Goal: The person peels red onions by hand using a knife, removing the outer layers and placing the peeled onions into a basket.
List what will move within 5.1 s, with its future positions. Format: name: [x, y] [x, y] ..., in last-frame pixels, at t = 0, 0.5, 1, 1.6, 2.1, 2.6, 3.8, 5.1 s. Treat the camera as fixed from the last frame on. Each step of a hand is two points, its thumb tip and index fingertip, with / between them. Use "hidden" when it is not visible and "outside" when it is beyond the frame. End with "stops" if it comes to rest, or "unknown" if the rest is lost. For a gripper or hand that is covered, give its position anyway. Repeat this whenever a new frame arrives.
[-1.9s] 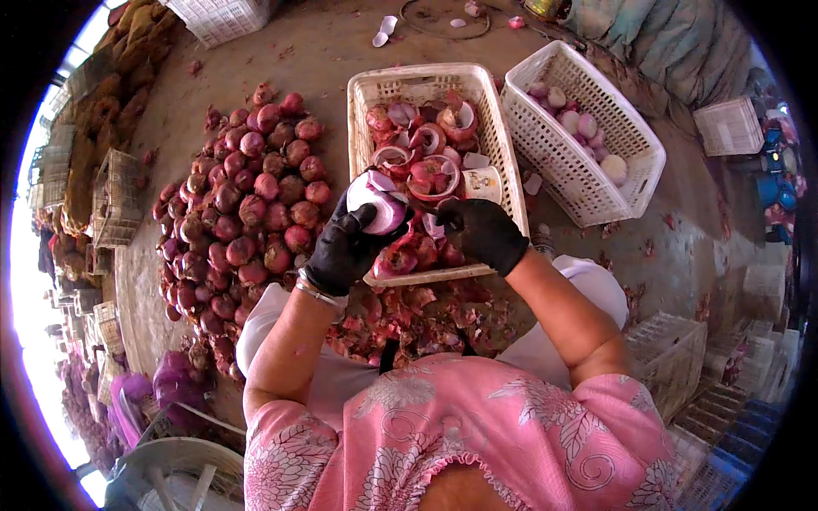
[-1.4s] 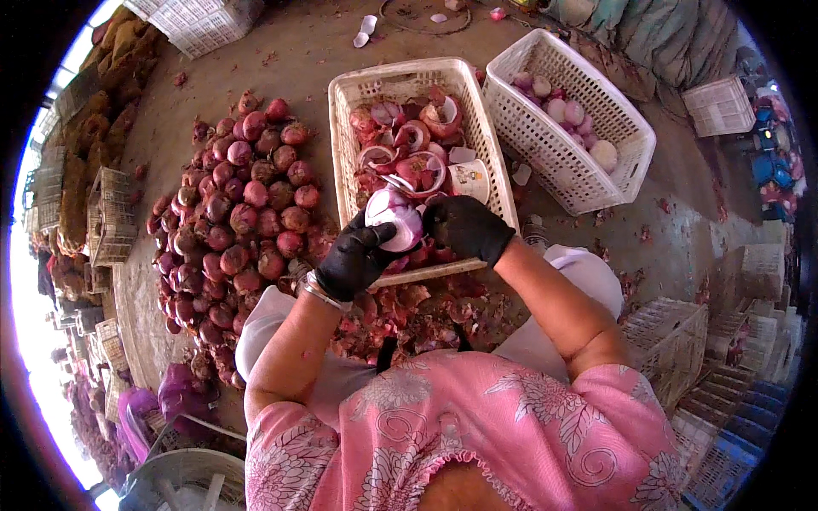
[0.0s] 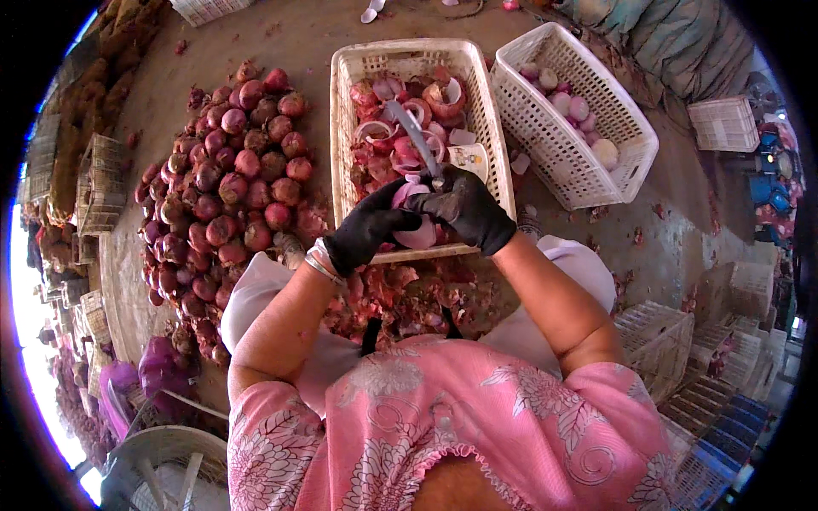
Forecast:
curved knife: [417, 141] [610, 126] [609, 131] [607, 137] [480, 169] [456, 189] [401, 241] hidden
peeled red onion: [413, 213] [398, 196] [409, 216] [581, 111] hidden hidden hidden hidden
large red onion: hidden hidden hidden hidden hidden hidden [320, 264] [376, 262]
left hand: [412, 218]/[421, 184] [381, 187]/[402, 162] [420, 214]/[427, 192] [402, 208]/[416, 203] [276, 217]/[268, 220] [296, 217]/[275, 205] [315, 255]/[318, 245] [346, 240]/[370, 235]
right hand: [417, 204]/[417, 180] [582, 111]/[559, 110] [410, 213]/[409, 201] [593, 110]/[564, 104] [469, 197]/[453, 203] [444, 228]/[435, 233] [415, 280]/[406, 278] [408, 268]/[403, 255]

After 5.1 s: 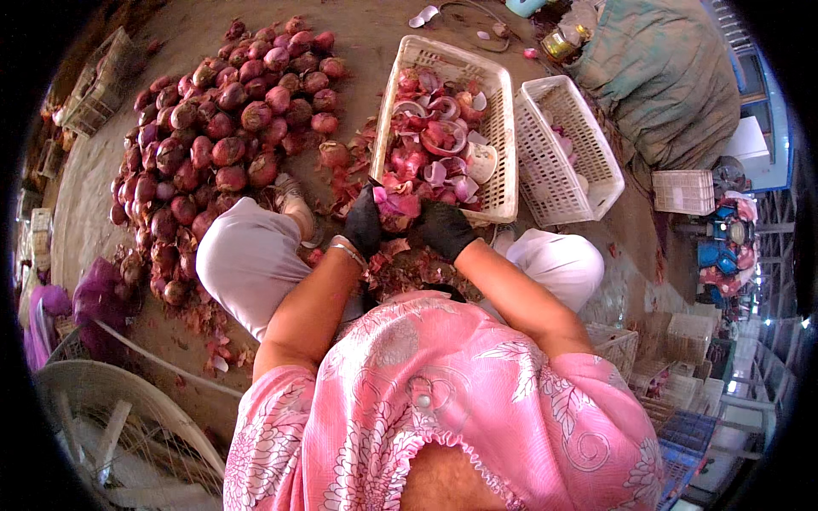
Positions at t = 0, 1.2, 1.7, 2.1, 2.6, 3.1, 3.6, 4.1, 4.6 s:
curved knife: hidden [410, 217] [412, 202] [422, 204] [436, 207] [451, 209] [440, 209] [422, 222] [431, 179]
large red onion: [397, 208] [393, 211] [394, 209] [395, 205] [422, 203] [399, 192] [384, 185] [390, 184] [433, 223]
left hand: [376, 181]/[400, 183] [367, 180]/[396, 190] [376, 182]/[406, 188] [373, 173]/[405, 183] [407, 194]/[425, 174] [378, 169]/[402, 167] [359, 166]/[384, 160] [370, 168]/[392, 162] [431, 205]/[440, 199]
right hand: [420, 225]/[416, 213] [433, 236]/[430, 214] [425, 228]/[427, 224] [403, 221]/[403, 212] [470, 198]/[467, 197] [464, 241]/[457, 233] [451, 245]/[444, 235] [433, 235]/[430, 225] [442, 229]/[435, 213]

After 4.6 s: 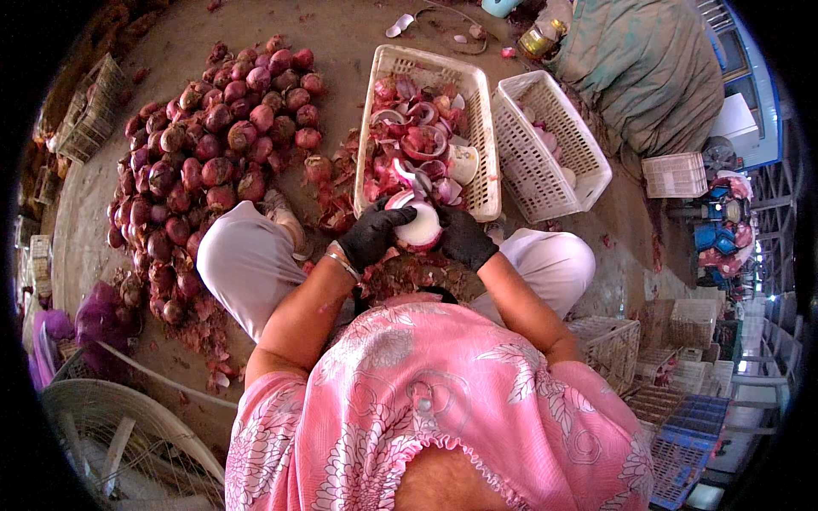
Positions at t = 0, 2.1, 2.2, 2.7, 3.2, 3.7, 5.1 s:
curved knife: [413, 183] [408, 202] [405, 202] [388, 222] [390, 220] [393, 205] [415, 166]
round red onion: [317, 169] hidden hidden [336, 200] [369, 209] [377, 210] [372, 197]
left hand: [411, 206]/[421, 200] [323, 209]/[319, 199] [322, 213]/[317, 204] [323, 181]/[329, 185] [357, 187]/[364, 196] [363, 195]/[359, 199] [366, 193]/[371, 178]
right hand: [426, 230]/[419, 216] [416, 240]/[407, 240] [416, 240]/[407, 239] [403, 248]/[407, 236] [423, 246]/[422, 229] [413, 236]/[417, 230] [401, 216]/[395, 217]

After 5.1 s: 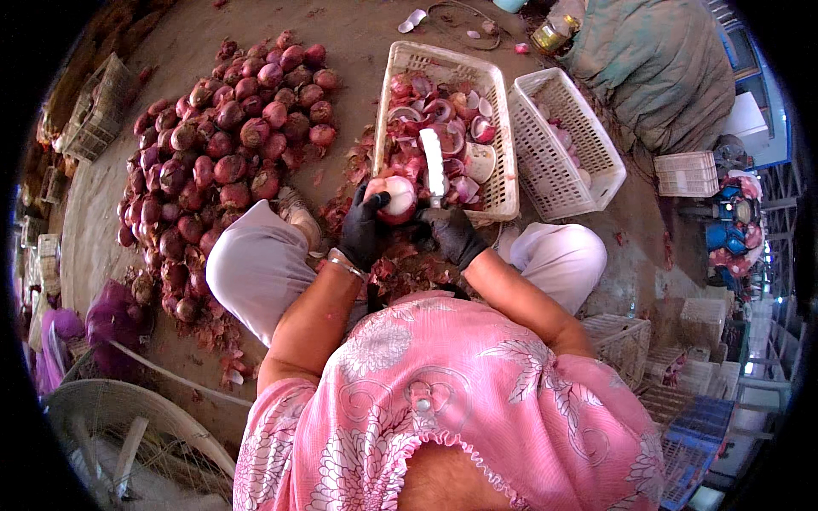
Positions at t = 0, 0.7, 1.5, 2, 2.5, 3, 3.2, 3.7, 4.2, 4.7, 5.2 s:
curved knife: [433, 166] [417, 226] [412, 209] [394, 208] [474, 175] [458, 151] [458, 132] [454, 123] [469, 119] [493, 111] [537, 108]
round red onion: [392, 199] [392, 209] [391, 208] [388, 212] [415, 167] [403, 94] [398, 90] [429, 91] [463, 137] [463, 158] [496, 120]
left hand: [386, 194]/[391, 179] [370, 185]/[392, 193] [373, 190]/[394, 198] [362, 192]/[377, 198] [401, 152]/[414, 148] [395, 71]/[407, 72] [387, 66]/[399, 66] [416, 68]/[425, 69] [462, 116]/[469, 119] [444, 122]/[448, 134] [439, 137]/[442, 134]
right hand: [420, 217]/[413, 217] [439, 245]/[440, 226] [432, 230]/[436, 230] [403, 229]/[405, 228] [483, 212]/[478, 205] [479, 188]/[477, 182] [476, 174]/[471, 170] [472, 155]/[472, 149] [479, 164]/[473, 160] [482, 143]/[483, 150] [510, 130]/[506, 128]

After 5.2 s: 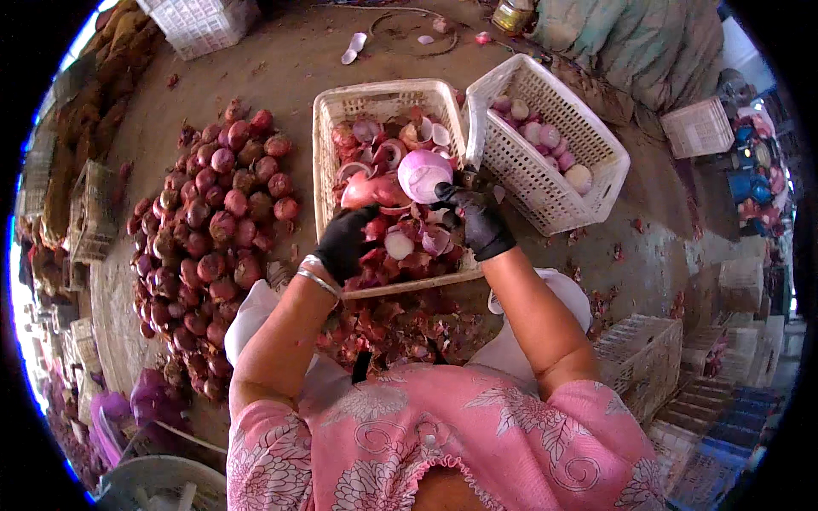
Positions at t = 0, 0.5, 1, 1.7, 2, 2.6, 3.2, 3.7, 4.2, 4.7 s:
curved knife: [474, 141] [574, 153] [501, 156] [483, 158] [417, 217] [310, 290] [300, 296] [323, 292] [348, 259] [375, 309]
round red onion: [424, 176] [555, 129] hidden hidden hidden hidden hidden hidden hidden hidden
small red onion: [285, 208] [285, 208] [285, 208] [310, 268] [293, 267] stops
loose-skinned pinkish-red onion: hidden hidden hidden hidden hidden [206, 377] [207, 410] [332, 271] [359, 262] [367, 265]
left hand: [369, 213]/[377, 204] [335, 262]/[340, 251] [280, 187]/[274, 177] [307, 239]/[300, 222] [231, 205]/[221, 191] [195, 386]/[186, 374] [192, 433]/[187, 409] [285, 343]/[309, 330] [342, 315]/[348, 304] [339, 303]/[341, 290]
right hand: [444, 184]/[442, 180] [547, 153]/[531, 143] [496, 179]/[478, 176] [477, 198]/[469, 206] [397, 268]/[391, 279] [329, 347]/[315, 343] [323, 340]/[317, 343] [342, 343]/[323, 320] [369, 304]/[370, 288] [395, 320]/[383, 295]

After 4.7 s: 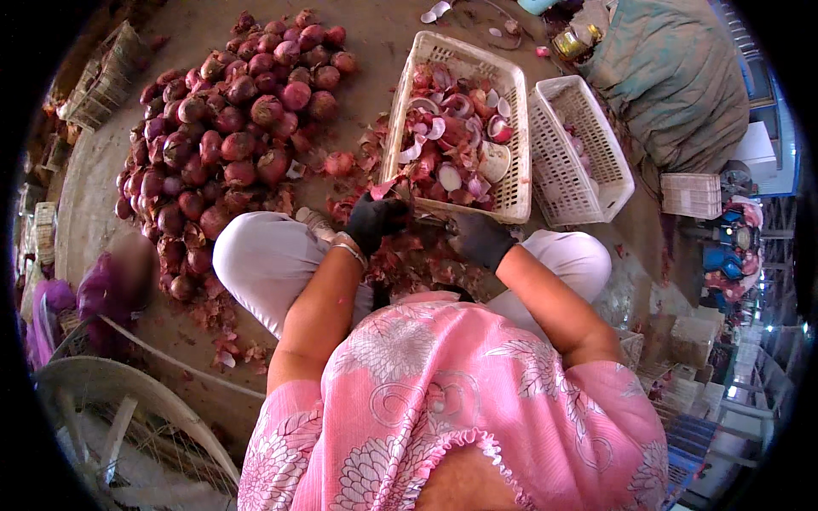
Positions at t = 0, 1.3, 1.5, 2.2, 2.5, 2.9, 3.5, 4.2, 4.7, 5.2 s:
curved knife: [429, 221] [443, 218] [493, 191] [460, 210] [437, 218] [415, 219] [424, 228] [412, 213] [429, 203] [441, 168]
small red onion: [339, 164] [339, 164] hidden hidden hidden [343, 192] [390, 211] [398, 215] [404, 205] [411, 199]
loose-skinned pinkish-red onion: [391, 198] [378, 177] [446, 128] [484, 83] stops
left hand: [398, 204]/[401, 195] [396, 202]/[406, 189] [390, 146]/[397, 133] [340, 184]/[333, 158] [351, 202]/[334, 192] [341, 173]/[342, 176] [368, 182]/[396, 178] [377, 188]/[394, 189] [382, 175]/[403, 178] [387, 182]/[409, 181]
right hand: [448, 235]/[440, 211] [450, 244]/[440, 231] [476, 235]/[467, 232] [461, 246]/[454, 244] [457, 259]/[445, 250] [439, 262]/[425, 257] [446, 248]/[449, 237] [423, 241]/[424, 222] [433, 228]/[441, 218] [426, 221]/[420, 219]

